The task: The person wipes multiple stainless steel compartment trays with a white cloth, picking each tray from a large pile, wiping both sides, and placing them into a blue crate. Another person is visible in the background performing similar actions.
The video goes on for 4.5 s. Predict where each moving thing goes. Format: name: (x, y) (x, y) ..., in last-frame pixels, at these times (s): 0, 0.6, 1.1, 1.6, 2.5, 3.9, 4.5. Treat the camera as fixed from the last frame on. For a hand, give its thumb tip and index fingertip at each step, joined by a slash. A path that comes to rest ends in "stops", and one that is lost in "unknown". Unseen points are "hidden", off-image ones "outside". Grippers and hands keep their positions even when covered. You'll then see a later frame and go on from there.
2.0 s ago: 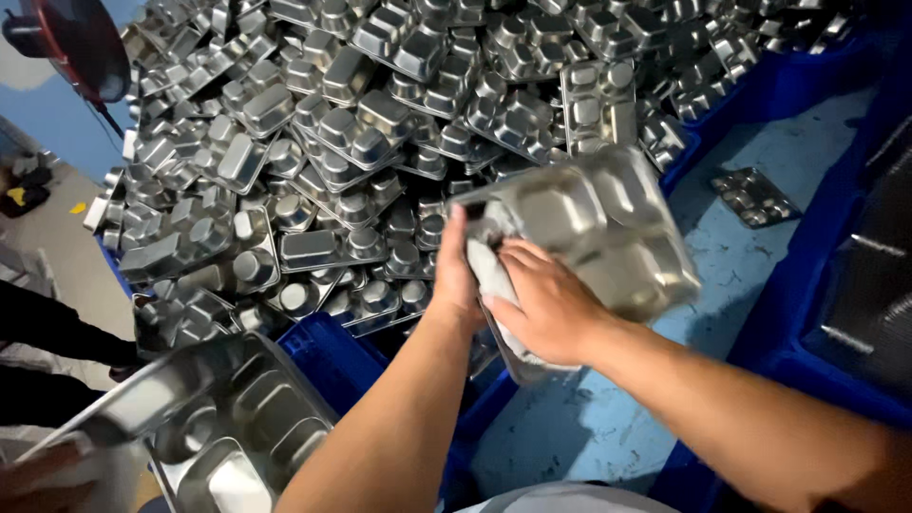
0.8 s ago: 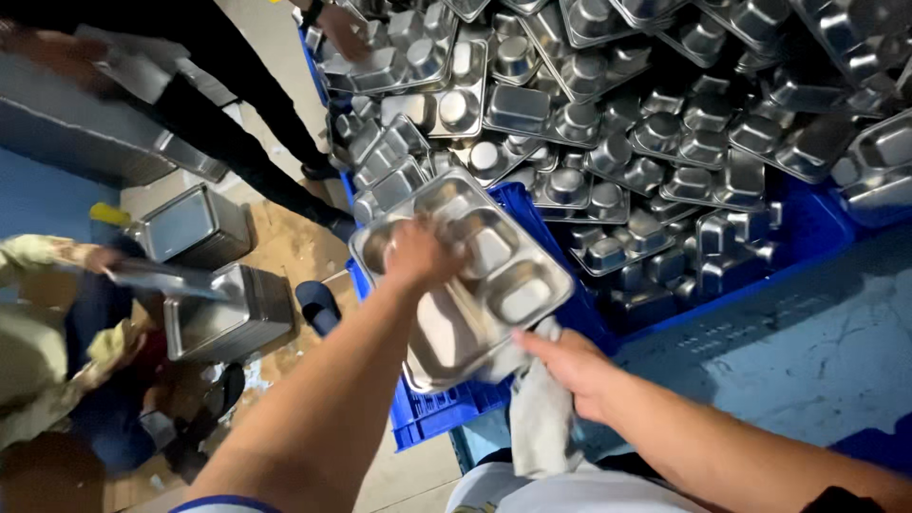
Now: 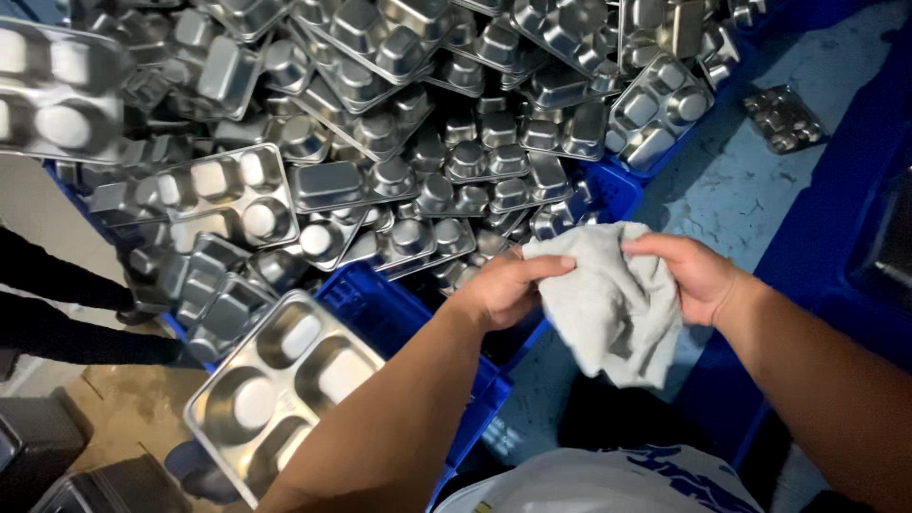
white cloth: (610, 302) (599, 203) (624, 201) (636, 174) (620, 74) (789, 7) outside
steel compartment tray: hidden (555, 212) (555, 215) (604, 149) (622, 142) (711, 62) (752, 70)
left hand: (568, 261)/(586, 256) (634, 210)/(615, 205) (530, 208)/(521, 218) (572, 193)/(564, 199) (593, 64)/(614, 72) (618, 19)/outside (705, 47)/(728, 35)
right hand: (629, 246)/(604, 258) (618, 195)/(608, 203) (647, 189)/(623, 196) (652, 146)/(629, 149) (621, 73)/(615, 44) outside outside

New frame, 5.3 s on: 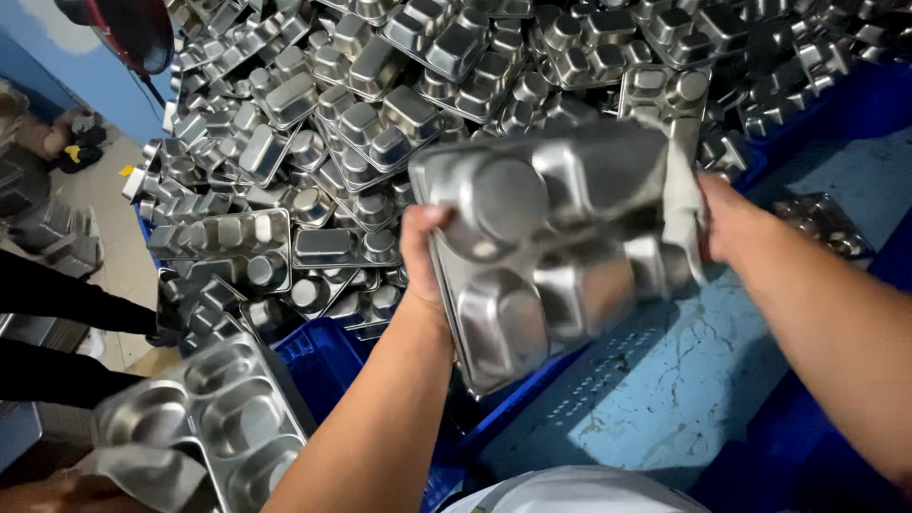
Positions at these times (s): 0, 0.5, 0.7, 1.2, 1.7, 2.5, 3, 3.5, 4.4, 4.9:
white cloth: (683, 200) (560, 343) (586, 311) (657, 222) (559, 222) (540, 254) (585, 230) (627, 241) (651, 207) (508, 359)
steel compartment tray: (553, 249) (518, 196) (572, 186) (569, 185) (514, 221) (585, 266) (582, 263) (572, 271) (572, 294) (405, 397)
left hand: (440, 205)/(501, 172) (471, 182)/(491, 163) (583, 295)/(605, 184) (472, 234)/(426, 178) (448, 206)/(480, 208) (476, 209)/(532, 211) (472, 211)/(517, 209) (460, 216)/(500, 213) (470, 222)/(496, 224) (293, 319)/(278, 339)
right hand: (661, 168)/(635, 187) (615, 252)/(574, 261) (659, 170)/(578, 202) (625, 220)/(627, 211) (568, 312)/(557, 263) (546, 226)/(538, 209) (582, 205)/(583, 199) (628, 198)/(633, 218) (632, 207)/(638, 178) (468, 332)/(471, 331)

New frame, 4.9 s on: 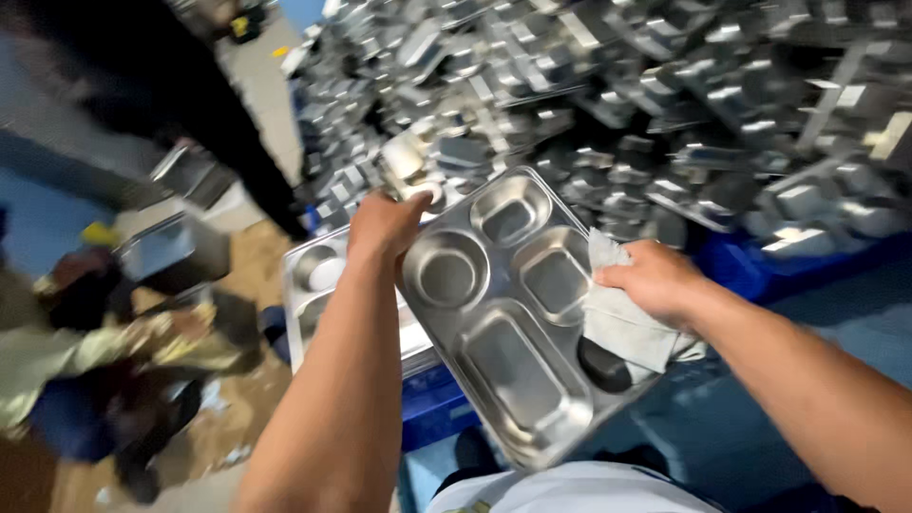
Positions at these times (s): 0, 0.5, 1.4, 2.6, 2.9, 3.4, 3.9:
white cloth: (630, 316) (492, 259) (722, 350) (849, 314) (872, 281) (882, 244) (833, 262)
steel compartment tray: (527, 313) (368, 266) (392, 266) hidden hidden hidden hidden
steel compartment tray: outside outside outside outside (880, 204) hidden hidden
left hand: (430, 197)/(408, 211) (354, 312)/(323, 279) (715, 281)/(725, 277) (883, 255)/(886, 233) (875, 252)/(849, 247) (850, 204)/(836, 151) (745, 194)/(747, 160)
right hand: (598, 273)/(597, 272) (500, 231)/(500, 234) (813, 312)/(751, 311) outside outside outside/(890, 242) (874, 257)/(836, 258)

